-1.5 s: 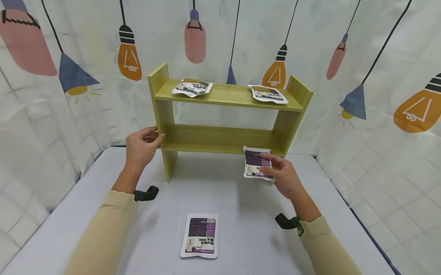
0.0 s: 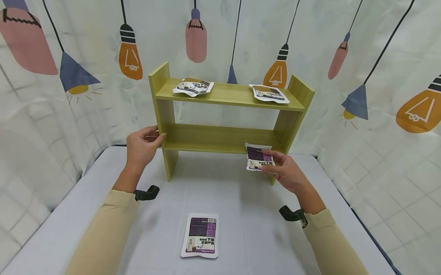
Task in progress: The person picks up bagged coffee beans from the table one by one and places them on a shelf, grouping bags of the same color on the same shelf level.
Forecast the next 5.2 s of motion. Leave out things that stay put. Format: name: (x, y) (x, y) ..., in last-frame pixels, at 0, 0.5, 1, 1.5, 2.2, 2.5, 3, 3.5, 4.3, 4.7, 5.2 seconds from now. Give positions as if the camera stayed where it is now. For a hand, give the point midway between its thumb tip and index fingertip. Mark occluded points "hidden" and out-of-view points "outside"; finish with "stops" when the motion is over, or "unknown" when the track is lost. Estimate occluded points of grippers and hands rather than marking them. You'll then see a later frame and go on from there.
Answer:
purple and white coffee bag: (260, 157) (261, 156) (260, 155) (260, 154) (261, 151) (261, 151) (261, 148) (260, 146) (259, 143) stops
right hand: (256, 161) (257, 161) (257, 160) (256, 159) (258, 158) (258, 157) (259, 155) (259, 153) (257, 151) stops

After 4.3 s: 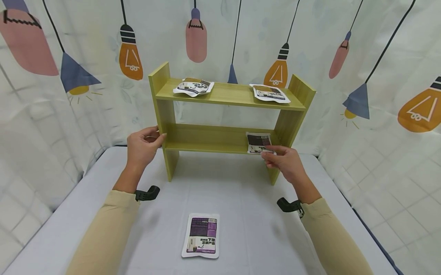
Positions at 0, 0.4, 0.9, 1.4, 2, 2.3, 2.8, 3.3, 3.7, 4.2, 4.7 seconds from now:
right hand: (258, 151) (258, 150) (257, 149) (256, 148) (256, 148) (255, 152) (245, 168) (230, 189) (217, 207) (208, 222) (203, 227)

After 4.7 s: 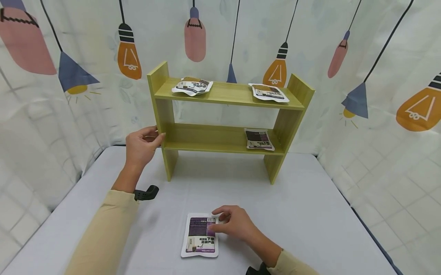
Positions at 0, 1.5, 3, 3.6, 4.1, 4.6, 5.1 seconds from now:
purple and white coffee bag: (201, 235) (201, 235) (202, 236) (201, 236) (201, 235) (200, 232) (196, 218)
right hand: (202, 226) (197, 233) (191, 232) (192, 232) (191, 231) (190, 229) (188, 215)

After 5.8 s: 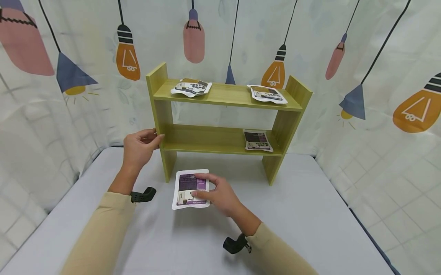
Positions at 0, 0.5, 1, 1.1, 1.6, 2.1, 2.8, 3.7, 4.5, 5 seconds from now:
purple and white coffee bag: (192, 189) (191, 177) (190, 169) (190, 167) (190, 162) (190, 159) (188, 156) (189, 151) (190, 146) (190, 143)
right hand: (186, 187) (185, 175) (185, 167) (186, 166) (185, 160) (184, 159) (182, 160) (182, 155) (182, 151) (182, 148)

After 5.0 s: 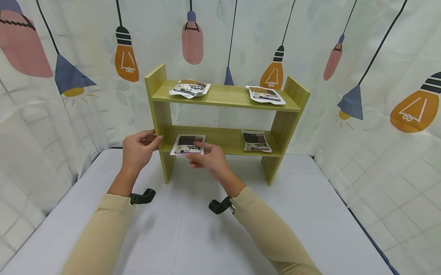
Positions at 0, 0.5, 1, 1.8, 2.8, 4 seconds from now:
right hand: (181, 149) (181, 146) (181, 145) (181, 144) (181, 145) (209, 164)

